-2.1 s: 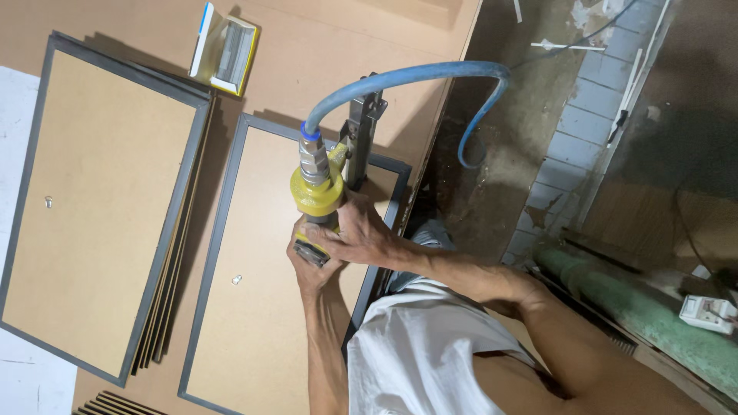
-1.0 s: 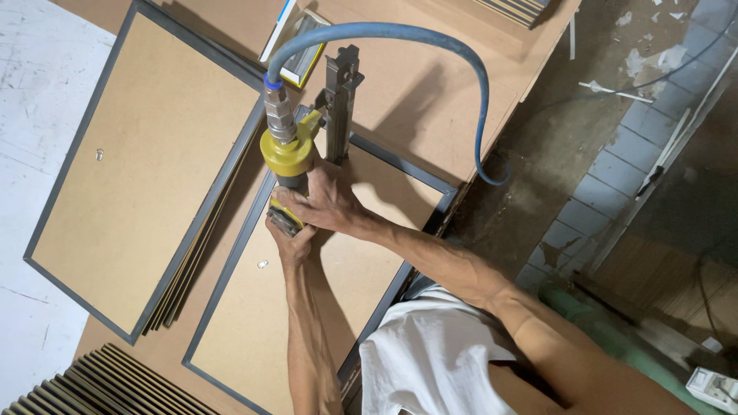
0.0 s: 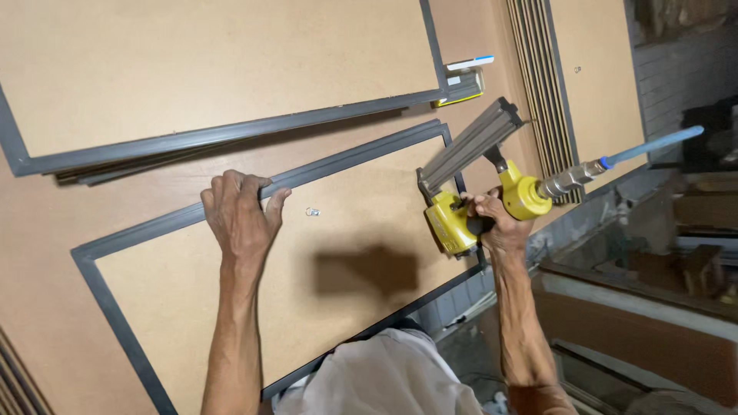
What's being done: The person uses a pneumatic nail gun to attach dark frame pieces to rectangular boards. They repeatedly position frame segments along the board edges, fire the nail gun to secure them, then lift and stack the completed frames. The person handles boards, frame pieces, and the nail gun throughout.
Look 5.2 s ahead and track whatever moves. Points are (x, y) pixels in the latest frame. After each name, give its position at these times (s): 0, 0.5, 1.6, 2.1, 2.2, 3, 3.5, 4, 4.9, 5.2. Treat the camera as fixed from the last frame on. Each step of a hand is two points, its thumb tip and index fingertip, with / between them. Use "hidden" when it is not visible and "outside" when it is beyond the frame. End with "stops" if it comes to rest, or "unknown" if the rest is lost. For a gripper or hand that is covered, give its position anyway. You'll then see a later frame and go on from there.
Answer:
yellow pneumatic nail gun with blue hose: (479, 190) (483, 171) (399, 204) (314, 224) (305, 221) (286, 208) (188, 167) (209, 190) (242, 254) (344, 241)
dark-edged picture frame with tan backing: (294, 265) (283, 253) (280, 279) (254, 281) (264, 275) (256, 273) (252, 280) (249, 287) (258, 268) (248, 251)
left hand: (287, 192)/(266, 182) (308, 195)/(278, 196) (316, 186)/(290, 181) (222, 212)/(202, 204) (231, 204)/(214, 198) (204, 238)/(132, 214) (202, 334)/(168, 325) (196, 330)/(171, 318) (196, 319)/(159, 312) (293, 332)/(240, 302)
right hand: (485, 196)/(492, 194) (487, 175)/(490, 173) (402, 213)/(407, 210) (324, 239)/(329, 224) (314, 236)/(323, 226) (307, 233)/(307, 225) (219, 181)/(205, 176) (247, 211)/(234, 206) (267, 275)/(272, 270) (352, 260)/(354, 247)

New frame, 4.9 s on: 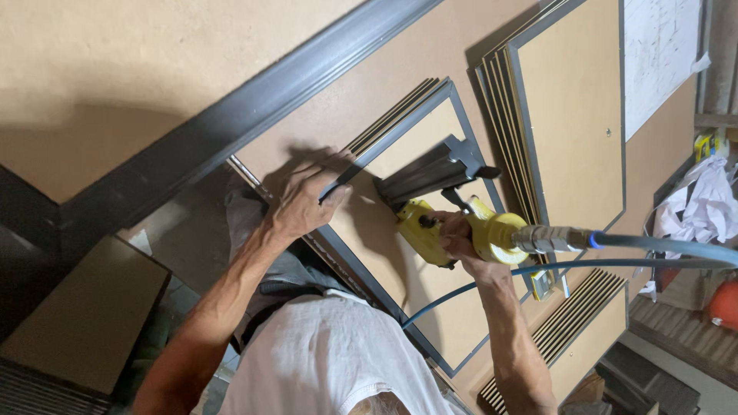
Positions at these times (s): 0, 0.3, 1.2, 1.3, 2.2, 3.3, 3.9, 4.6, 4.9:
yellow pneumatic nail gun with blue hose: (455, 217) (479, 285) (454, 307) (459, 310) (483, 359) (511, 396) (512, 367) (475, 354) (475, 364)
dark-edged picture frame with tan backing: (421, 225) (420, 208) (420, 208) (420, 208) (420, 208) (420, 208) (462, 266) (601, 143) (586, 125)
left hand: (353, 186)/(354, 155) (340, 268)/(368, 215) (349, 279)/(373, 228) (349, 275)/(373, 225) (371, 301)/(395, 261) (392, 308)/(409, 304) (464, 334)/(474, 325) (671, 158)/(681, 159) (580, 158)/(586, 160)
right hand: (442, 240)/(450, 244) (466, 297)/(477, 294) (456, 331)/(453, 311) (467, 340)/(461, 321) (483, 387)/(491, 378) outside/(523, 410) (507, 374)/(514, 373) (467, 354)/(472, 356) (471, 363)/(473, 366)

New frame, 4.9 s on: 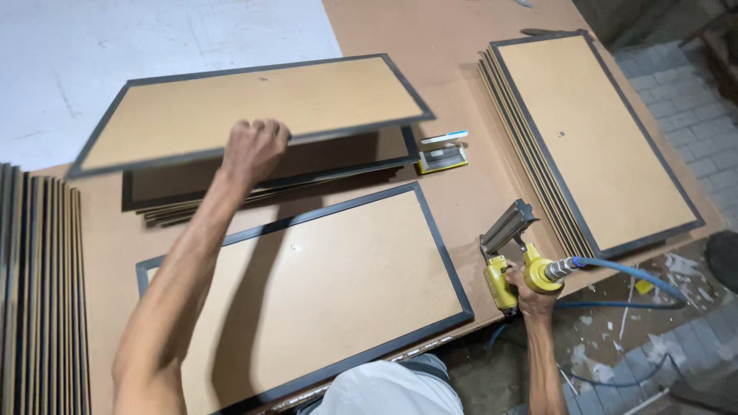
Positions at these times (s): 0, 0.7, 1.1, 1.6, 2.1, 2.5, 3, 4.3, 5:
yellow pneumatic nail gun with blue hose: (517, 263) (520, 261) (519, 265) (517, 269) (505, 351) (452, 374) (482, 373) (407, 295) (407, 298)
dark-edged picture frame with tan backing: (259, 112) (262, 133) (258, 135) (268, 154) stops
dark-edged picture frame with tan backing: (311, 297) (311, 297) (311, 297) (311, 297) (304, 299) (306, 300) (293, 313) (331, 302) (331, 302)
left hand: (275, 132)/(279, 126) (363, 185)/(348, 147) (376, 159)/(392, 123) (396, 198)/(399, 154) (363, 233)/(332, 212) (371, 235)/(341, 219) (381, 241)/(346, 213) (371, 332)/(378, 292) (375, 336)/(373, 296)
right hand: (513, 267)/(519, 266) (514, 269)/(519, 267) (514, 273)/(520, 267) (509, 284)/(517, 277) (523, 374)/(530, 373) (464, 404)/(464, 387) (499, 392)/(499, 385) (391, 300)/(404, 284) (398, 306)/(405, 291)

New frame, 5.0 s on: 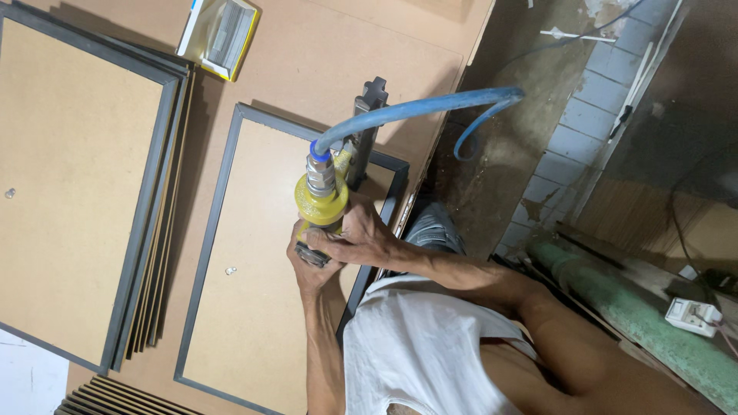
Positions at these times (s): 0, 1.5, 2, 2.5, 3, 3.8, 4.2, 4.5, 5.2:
yellow pneumatic nail gun with blue hose: (330, 201) (241, 161) (283, 171) (340, 112) (279, 124) (285, 122) (299, 178) (252, 215) (268, 215)
dark-edged picture frame with tan backing: (286, 265) (286, 265) (286, 265) (273, 296) (277, 306) (276, 312) (257, 322) (264, 316) (239, 314)
left hand: (344, 248)/(319, 215) (267, 217)/(242, 196) (305, 233)/(258, 213) (233, 250)/(217, 256) (252, 240)/(239, 254) (255, 244)/(243, 258) (235, 249)/(235, 259) (243, 237)/(233, 246) (226, 285)/(200, 291)
right hand: (306, 240)/(308, 212) (221, 204)/(218, 164) (279, 216)/(262, 191) (344, 106)/(351, 103) (286, 129)/(288, 122) (291, 126)/(289, 120) (311, 187)/(321, 185) (264, 225)/(265, 218) (277, 222)/(281, 214)

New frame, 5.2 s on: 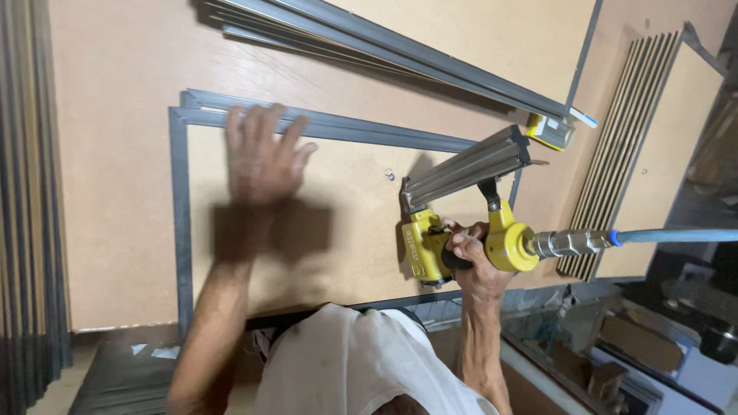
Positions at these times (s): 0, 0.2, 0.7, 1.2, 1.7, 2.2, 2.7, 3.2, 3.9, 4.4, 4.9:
yellow pneumatic nail gun with blue hose: (464, 221) (454, 216) (399, 176) (395, 172) (394, 174) (327, 93) (328, 94) (323, 191) (317, 190) (414, 100) (437, 70)
dark-edged picture frame with tan backing: (346, 213) (346, 213) (347, 214) (352, 214) (345, 209) (344, 217) (344, 214) (336, 215) (341, 208) (343, 195) (344, 195)
left hand: (317, 145)/(304, 113) (257, 144)/(225, 104) (318, 123)/(295, 103) (318, 127)/(294, 109) (268, 181)/(208, 142) (255, 249)/(230, 241) (255, 243)/(234, 235) (252, 235)/(227, 226) (247, 233)/(226, 226) (315, 289)/(268, 250) (324, 296)/(275, 237)
right hand: (470, 240)/(471, 237) (459, 230)/(464, 228) (405, 196)/(411, 190) (393, 190)/(400, 186) (401, 199)/(406, 192) (353, 123)/(345, 111) (355, 133)/(353, 115) (340, 222)/(347, 219) (338, 221)/(342, 223) (432, 113)/(434, 122) (445, 84)/(456, 89)

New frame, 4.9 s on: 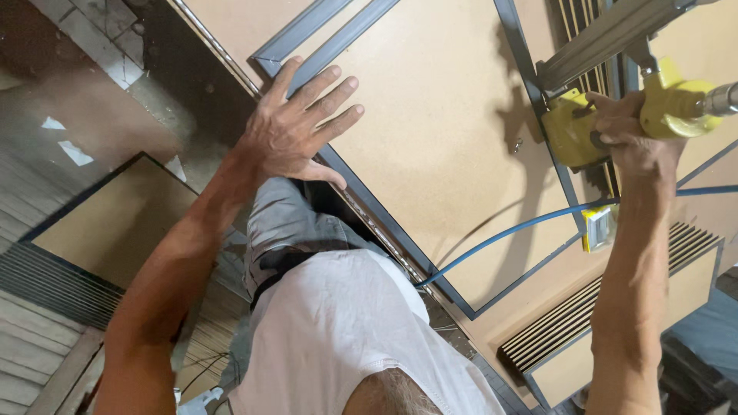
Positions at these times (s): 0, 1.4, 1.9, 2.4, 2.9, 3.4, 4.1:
yellow pneumatic nail gun with blue hose: (617, 98) (461, 224) (475, 256) (482, 293) (495, 299) (512, 341) (532, 335)
dark-edged picture frame with tan backing: (438, 144) (438, 144) (438, 144) (438, 144) (438, 144) (438, 144) (456, 192)
left hand: (363, 197)/(385, 103) (355, 203)/(375, 136) (350, 202)/(367, 130) (379, 208)/(400, 186) (374, 221)/(397, 192) (396, 249)/(409, 243) (389, 256)/(403, 241)
right hand: (609, 116)/(617, 125) (472, 258)/(475, 245) (480, 286)/(488, 274) (495, 326)/(492, 310) (505, 338)/(511, 323) (534, 377)/(533, 364) (530, 355)/(542, 356)

